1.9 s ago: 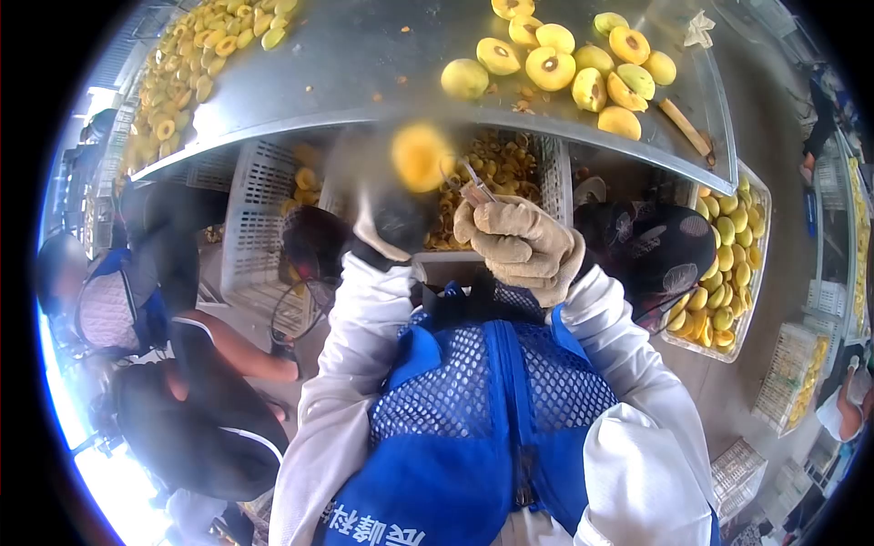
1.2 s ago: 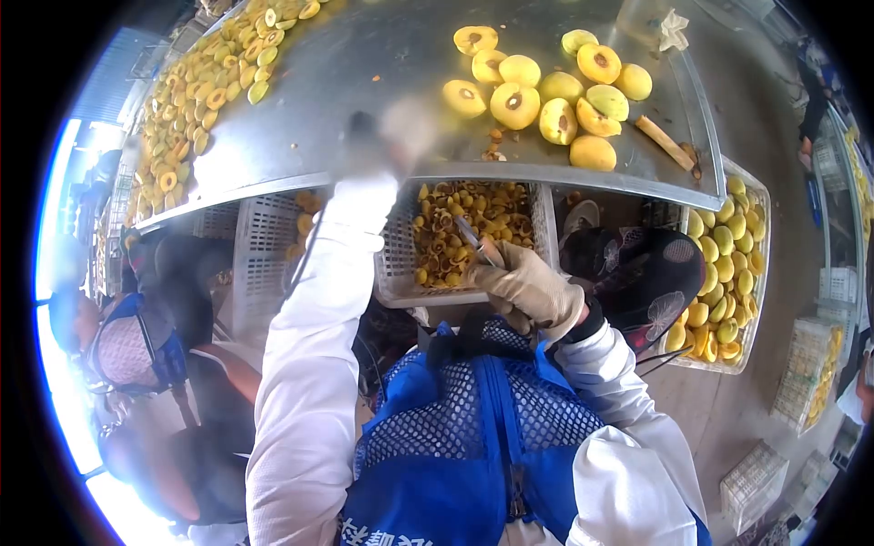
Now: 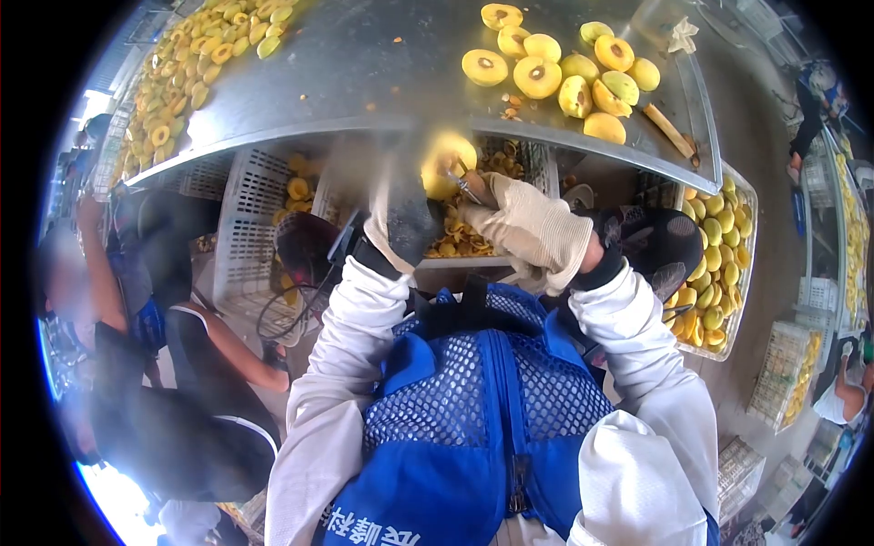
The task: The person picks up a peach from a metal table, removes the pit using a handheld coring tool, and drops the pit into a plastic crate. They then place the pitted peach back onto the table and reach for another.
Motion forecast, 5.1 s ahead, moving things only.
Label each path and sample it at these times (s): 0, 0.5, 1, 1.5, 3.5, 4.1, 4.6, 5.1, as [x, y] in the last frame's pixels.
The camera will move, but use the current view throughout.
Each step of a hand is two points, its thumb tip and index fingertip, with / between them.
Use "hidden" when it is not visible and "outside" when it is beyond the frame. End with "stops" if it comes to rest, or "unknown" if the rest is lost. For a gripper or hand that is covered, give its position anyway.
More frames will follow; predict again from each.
metal coring tool with wooden handle: [471, 186] [475, 205] [477, 208] [471, 204] [521, 178] [447, 168] [439, 191] [477, 163]
yellow peach half: [448, 164] [448, 191] [451, 191] [456, 179] hidden hidden hidden hidden
yellow peach half: [483, 66] [483, 66] [483, 66] [483, 66] [413, 93] [417, 157] [417, 176] [428, 165]
left hand: [451, 170]/[448, 130] [439, 197]/[465, 154] [431, 199]/[454, 156] [461, 174]/[462, 140] [401, 77]/[419, 69] [437, 178]/[404, 119] [425, 198]/[423, 145] [429, 202]/[418, 154]
right hand: [467, 202]/[479, 205] [475, 228]/[470, 205] [474, 232]/[465, 227] [484, 217]/[465, 247] [508, 190]/[507, 199] [440, 190]/[463, 184] [431, 213]/[452, 207] [459, 186]/[468, 183]

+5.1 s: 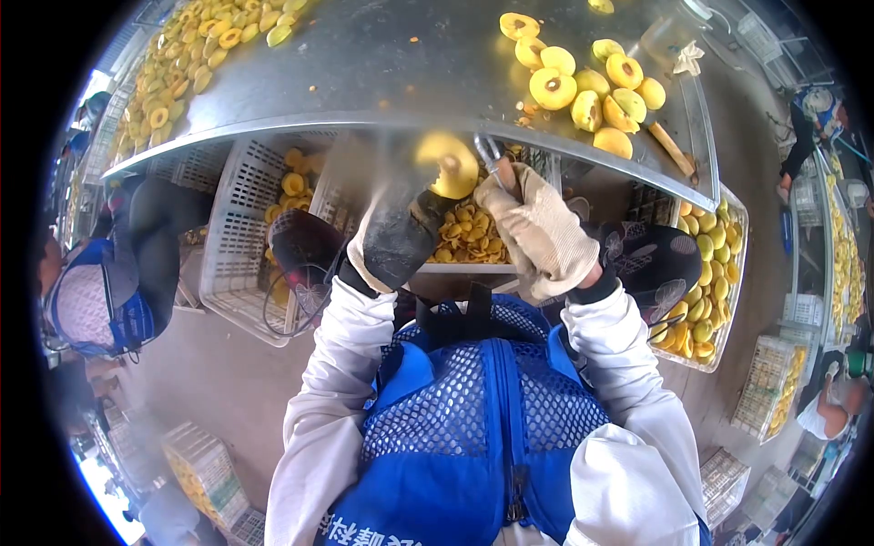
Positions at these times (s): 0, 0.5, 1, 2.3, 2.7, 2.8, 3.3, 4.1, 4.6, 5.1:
metal coring tool with wooden handle: [500, 167] [473, 196] [473, 208] [491, 236] [486, 237] [482, 236] [490, 220] hidden hidden hidden
yellow peach half: [447, 165] [449, 174] [453, 184] [473, 214] [475, 216] [471, 217] [469, 212] [452, 224] hidden hidden
left hand: [444, 203]/[439, 153] [474, 195]/[457, 148] [464, 194]/[456, 158] [455, 225]/[468, 188] [481, 224]/[479, 187] [478, 225]/[469, 182] [478, 230]/[478, 188] [467, 237]/[458, 212] [463, 231]/[455, 210] [412, 194]/[427, 192]
right hand: [482, 188]/[487, 187] [464, 214]/[485, 213] [463, 231]/[479, 224] [490, 264]/[494, 273] [484, 252]/[472, 277] [481, 256]/[474, 276] [498, 241]/[500, 229] [473, 226]/[477, 219] [464, 247]/[453, 213] [410, 231]/[417, 221]

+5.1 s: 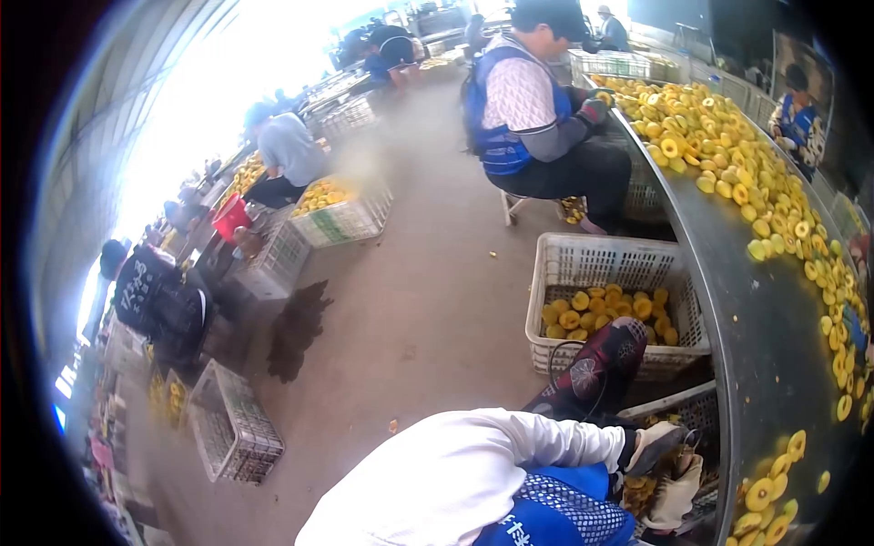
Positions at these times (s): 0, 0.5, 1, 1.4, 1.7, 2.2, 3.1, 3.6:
metal coring tool with wooden handle: hidden [696, 465] [689, 473] [665, 508] [675, 505] [710, 529] [711, 488] [697, 483]
yellow peach half: hidden hidden hidden [750, 389] [750, 389] [741, 410] [717, 456] [704, 460]
yellow peach half: hidden hidden hidden hidden [750, 373] [761, 422] [747, 397] [747, 397]
left hand: [683, 439]/[683, 448] [686, 397]/[689, 408] [700, 298]/[701, 283] [755, 345]/[758, 328] [757, 383]/[763, 372] [768, 443]/[787, 427] [702, 483]/[735, 454] [695, 486]/[723, 464]
right hand: [669, 453]/[674, 454] [699, 464]/[712, 455] [672, 484]/[679, 479] [659, 505]/[657, 506] [671, 504]/[666, 508] [707, 519]/[702, 515] [703, 487]/[702, 485] [689, 485]/[684, 494]

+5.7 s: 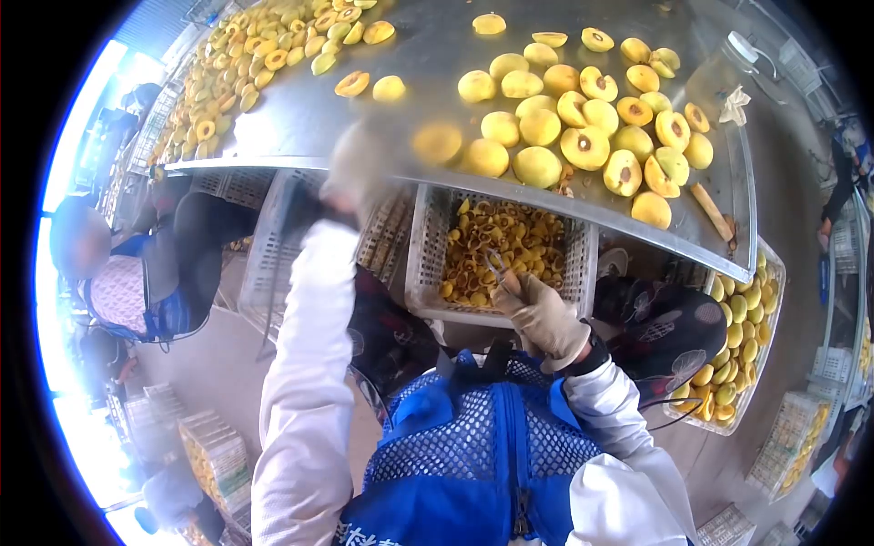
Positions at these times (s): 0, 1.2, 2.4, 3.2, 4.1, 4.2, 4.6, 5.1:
metal coring tool with wooden handle: [505, 277] [498, 264] [508, 302] [497, 278] [510, 263] [510, 270] [547, 234] [522, 230]
yellow peach half: [437, 142] [463, 252] [491, 284] [367, 238] hidden hidden hidden hidden
yellow peach half: [352, 85] [352, 85] [352, 85] [352, 85] [418, 146] [430, 158] [497, 229] [502, 299]
yellow peach half: [389, 90] [389, 90] [389, 90] [389, 90] [429, 123] [447, 140] [455, 149] [455, 149]
left hand: [392, 131]/[379, 123] [480, 262]/[474, 217] [487, 286]/[500, 254] [374, 231]/[354, 199] [426, 92]/[425, 84] [440, 109]/[442, 98] [488, 194]/[494, 168] [503, 285]/[499, 238]
right hand: [499, 292]/[502, 288] [490, 291]/[515, 278] [502, 323]/[515, 326] [504, 288]/[496, 316] [503, 276]/[506, 291] [503, 282]/[504, 297] [505, 255]/[514, 227] [512, 255]/[517, 227]

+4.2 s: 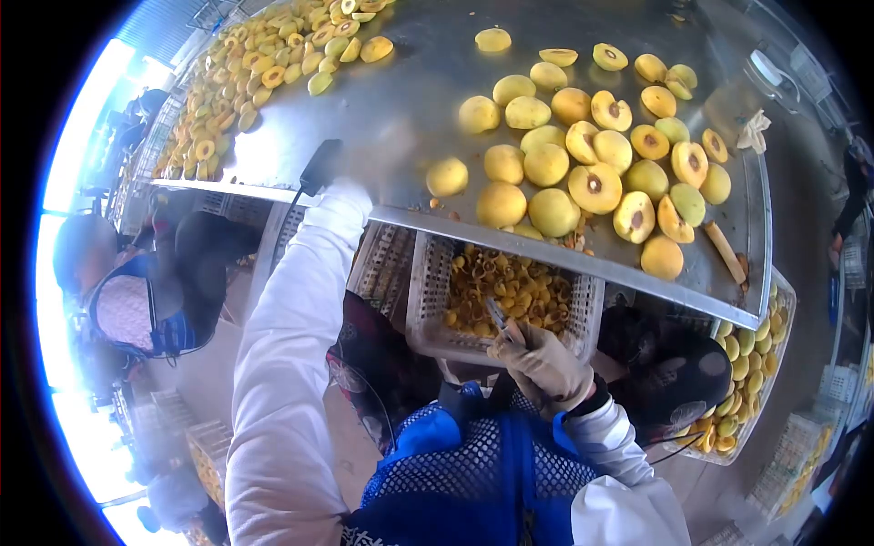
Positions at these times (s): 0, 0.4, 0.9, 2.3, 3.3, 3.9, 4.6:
metal coring tool with wooden handle: [508, 328] [546, 302] [521, 294] [508, 355] [532, 345] [549, 338] [483, 330]
yellow peach half: [421, 225] [489, 312] [491, 368] [491, 354] hidden hidden hidden
yellow peach half: [447, 176] [453, 188] [453, 188] [453, 188] [453, 188] [449, 226] [448, 316]
left hand: [438, 142]/[441, 127] [482, 265]/[491, 230] [498, 352]/[495, 306] [491, 348]/[499, 309] [303, 236]/[301, 219] [490, 245]/[473, 199] [478, 322]/[461, 279]
right hand: [500, 342]/[501, 354] [500, 326]/[512, 291] [508, 321]/[516, 288] [499, 374]/[507, 342] [522, 363]/[519, 368] [528, 357]/[531, 360] [464, 363]/[494, 343]

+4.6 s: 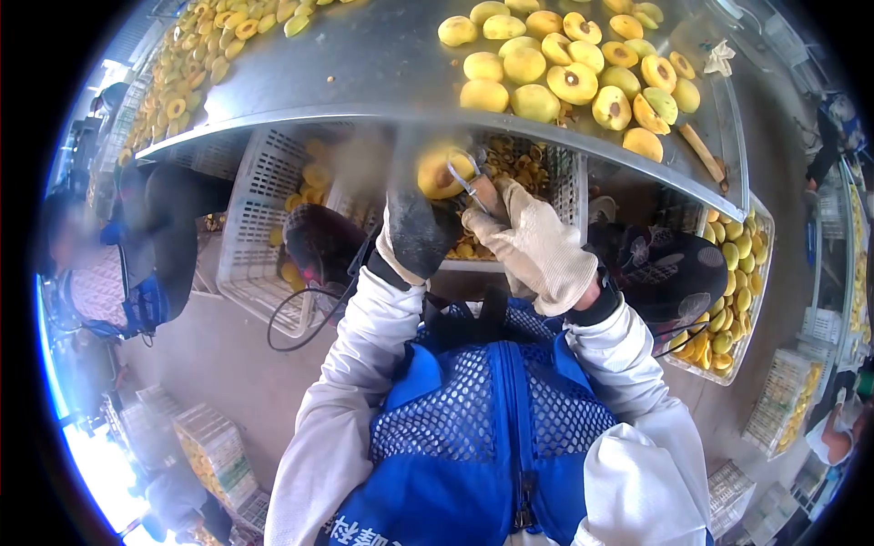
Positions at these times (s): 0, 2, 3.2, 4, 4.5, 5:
metal coring tool with wooden handle: [481, 191] [497, 219] [481, 193] [475, 212] [491, 231] [499, 232]
yellow peach half: [483, 97] [483, 97] [447, 169] [450, 188] [473, 211] [465, 178]
left hand: [475, 183]/[456, 138] [284, 137]/[280, 122] [493, 207]/[459, 138] [473, 213]/[463, 161] [464, 228]/[485, 177] [485, 192]/[477, 155]
right hand: [464, 224]/[491, 210] [490, 238]/[493, 247] [470, 213]/[493, 204] [467, 237]/[487, 221] [497, 260]/[506, 248] [520, 235]/[499, 265]

